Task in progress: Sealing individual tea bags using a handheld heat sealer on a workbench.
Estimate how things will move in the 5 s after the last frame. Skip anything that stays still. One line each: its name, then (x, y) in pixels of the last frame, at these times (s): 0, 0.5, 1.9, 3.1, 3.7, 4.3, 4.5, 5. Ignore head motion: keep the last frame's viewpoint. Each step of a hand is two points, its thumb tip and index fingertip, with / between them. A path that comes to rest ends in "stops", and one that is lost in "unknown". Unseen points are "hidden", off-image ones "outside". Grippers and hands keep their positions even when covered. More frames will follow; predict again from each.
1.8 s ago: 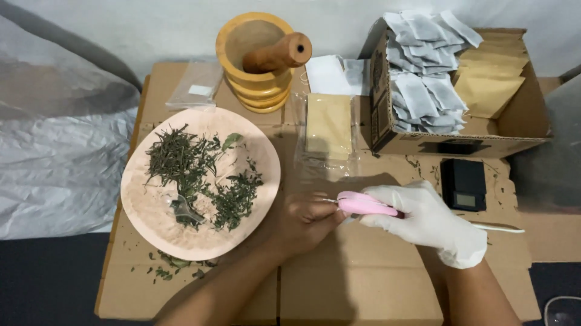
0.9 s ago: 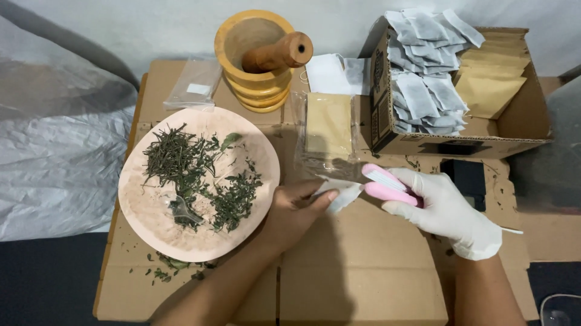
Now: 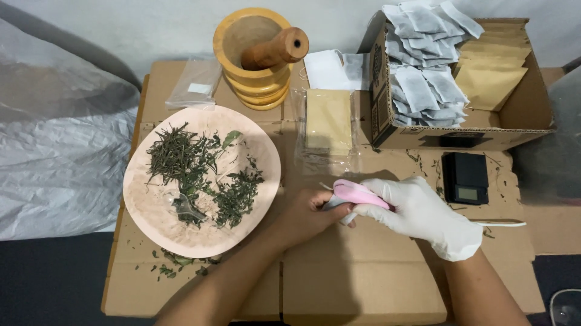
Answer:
pink handheld heat sealer: (374, 199) (412, 173) (389, 192) (383, 198) (386, 197) (384, 196) (384, 198) (394, 193)
white filled tea bag: (340, 207) (350, 204) (342, 198) (347, 212) (346, 209) (346, 200) (347, 202) (346, 193)
left hand: (357, 207)/(349, 219) (351, 211)/(354, 217) (353, 200)/(352, 216) (360, 210)/(356, 224) (358, 209)/(355, 223) (343, 191)/(346, 185) (347, 192)/(350, 192) (339, 185)/(342, 181)
right hand: (351, 209)/(352, 196) (401, 186)/(395, 164) (373, 207)/(371, 181) (368, 210)/(366, 200) (374, 212)/(368, 199) (370, 210)/(370, 197) (370, 210)/(369, 199) (378, 206)/(377, 193)

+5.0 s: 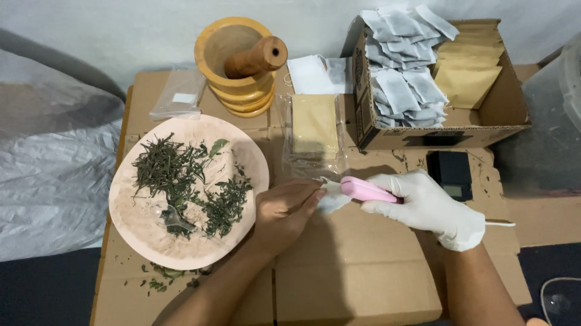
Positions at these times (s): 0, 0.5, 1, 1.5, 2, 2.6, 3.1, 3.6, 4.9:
pink handheld heat sealer: (380, 194) (395, 181) (369, 195) (369, 196) (373, 199) (412, 167) (367, 197) (369, 197) (364, 196)
white filled tea bag: (332, 197) (326, 187) (331, 201) (331, 206) (335, 205) (255, 153) (329, 207) stops
left hand: (325, 189)/(328, 185) (310, 183)/(316, 181) (334, 188)/(333, 180) (333, 189)/(336, 186) (329, 195)/(333, 195) (236, 153)/(240, 153) (336, 189)/(331, 189) (324, 187)/(329, 184) (326, 188)/(324, 186)
right hand: (366, 207)/(364, 195) (383, 198)/(377, 171) (353, 211)/(353, 191) (353, 210)/(355, 199) (358, 213)/(357, 203) (398, 176)/(402, 178) (348, 216)/(346, 191) (353, 210)/(353, 202) (346, 210)/(348, 194)

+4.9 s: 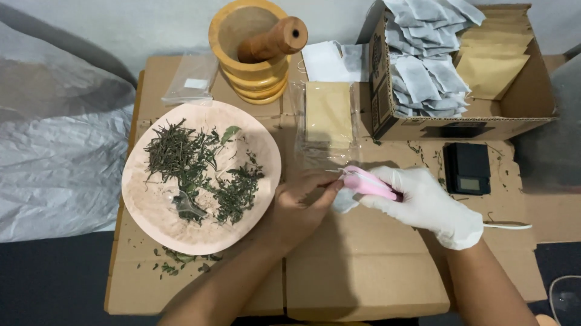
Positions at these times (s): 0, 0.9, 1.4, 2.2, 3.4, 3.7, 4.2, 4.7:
pink handheld heat sealer: (380, 187) (380, 192) (375, 190) (375, 190) (394, 190) (403, 179) (397, 177) (407, 187)
white filled tea bag: (345, 197) (342, 198) (340, 197) (337, 195) (338, 190) (312, 168) (350, 221) (341, 214)
left hand: (342, 178)/(340, 176) (347, 191)/(345, 183) (347, 189)/(345, 185) (345, 187)/(338, 199) (334, 184)/(334, 184) (301, 162)/(301, 165) (346, 214)/(350, 206) (334, 185)/(326, 175)
right hand: (361, 201)/(363, 185) (359, 205)/(363, 191) (343, 212)/(348, 186) (354, 200)/(359, 189) (373, 201)/(380, 188) (388, 200)/(380, 172) (395, 188)/(403, 176) (346, 173)/(343, 160)

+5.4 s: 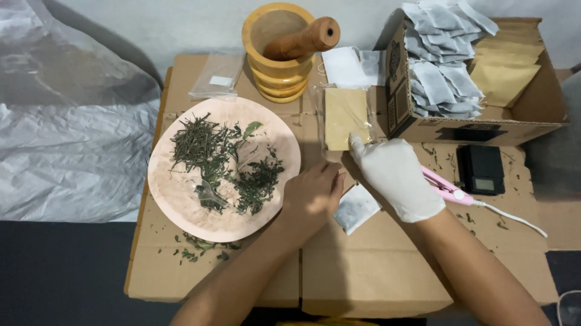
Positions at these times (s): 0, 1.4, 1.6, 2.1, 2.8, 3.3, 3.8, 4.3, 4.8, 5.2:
brown kraft paper pouch: (346, 120) (368, 168) (366, 166) (370, 166) (365, 166) (371, 163) (364, 167) (361, 175) (353, 186) (341, 175)
left hand: (344, 173)/(339, 169) (367, 174)/(362, 167) (359, 171)/(359, 165) (367, 166)/(367, 157) (369, 177)/(352, 180) (359, 168)/(363, 164) (364, 174)/(365, 165) (366, 180)/(371, 165) (364, 183)/(376, 168) (355, 204)/(372, 174)
right hand: (365, 157)/(360, 145) (379, 172)/(389, 144) (378, 180)/(385, 159) (381, 175)/(378, 165) (378, 192)/(394, 154) (377, 189)/(392, 154) (377, 184)/(383, 170) (376, 184)/(370, 177) (364, 195)/(363, 192) (349, 215)/(355, 181)

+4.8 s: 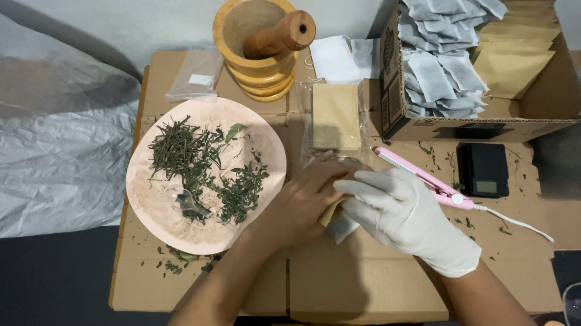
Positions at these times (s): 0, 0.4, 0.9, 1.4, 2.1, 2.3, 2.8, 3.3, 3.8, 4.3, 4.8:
white filled tea bag: (344, 225) (344, 225) (344, 225) (344, 225) (344, 225) (344, 225) (344, 225) (344, 225) (344, 225) (333, 222) (394, 167)
brown kraft paper pouch: (331, 204) (320, 189) (317, 183) (313, 175) (329, 197) (338, 209) (338, 209) (331, 190) (316, 188) (316, 187) (325, 189)
left hand: (347, 195)/(359, 180) (341, 213)/(357, 183) (333, 186)/(350, 169) (327, 180)/(338, 152) (329, 191)/(344, 158) (338, 222)/(349, 189) (338, 222)/(355, 184) (332, 190)/(342, 163) (331, 188)/(335, 154) (329, 184)/(337, 151) (348, 201)/(354, 170)
right hand: (347, 208)/(347, 203) (334, 227)/(339, 191) (341, 209)/(364, 212) (337, 206)/(324, 181) (347, 213)/(332, 193) (360, 213)/(335, 185) (357, 217)/(330, 172) (371, 194)/(362, 186) (350, 209)/(363, 197) (344, 218)/(344, 209) (436, 168)/(434, 162)

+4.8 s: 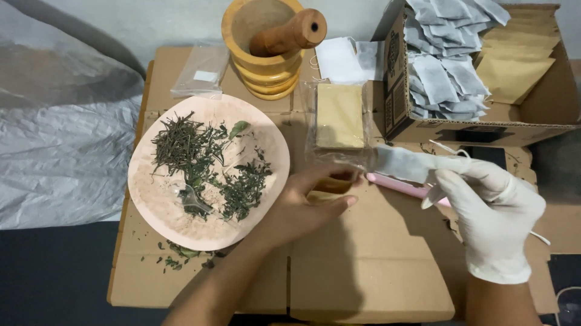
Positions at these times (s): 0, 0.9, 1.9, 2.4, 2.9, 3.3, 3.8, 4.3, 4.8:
white filled tea bag: (406, 164) (369, 202) (366, 209) (364, 219) (342, 213) (333, 210) (329, 219) hidden hidden
brown kraft paper pouch: (330, 187) (334, 204) (333, 204) (336, 191) (336, 191) (336, 191) (334, 192) (330, 197) (330, 198)
left hand: (353, 200)/(360, 169) (348, 213)/(367, 183) (353, 218)/(368, 189) (356, 207)/(370, 164) (359, 205)/(368, 160) (360, 204)/(366, 178) (353, 205)/(369, 176) (352, 211)/(360, 174) (350, 209)/(356, 186)
right hand: (440, 169)/(438, 163) (396, 207)/(380, 194) (391, 214)/(384, 202) (374, 194)/(365, 184) (347, 214)/(355, 198) (332, 229)/(370, 209) (346, 238)/(347, 182) (336, 235)/(345, 195) (322, 255)/(329, 209)

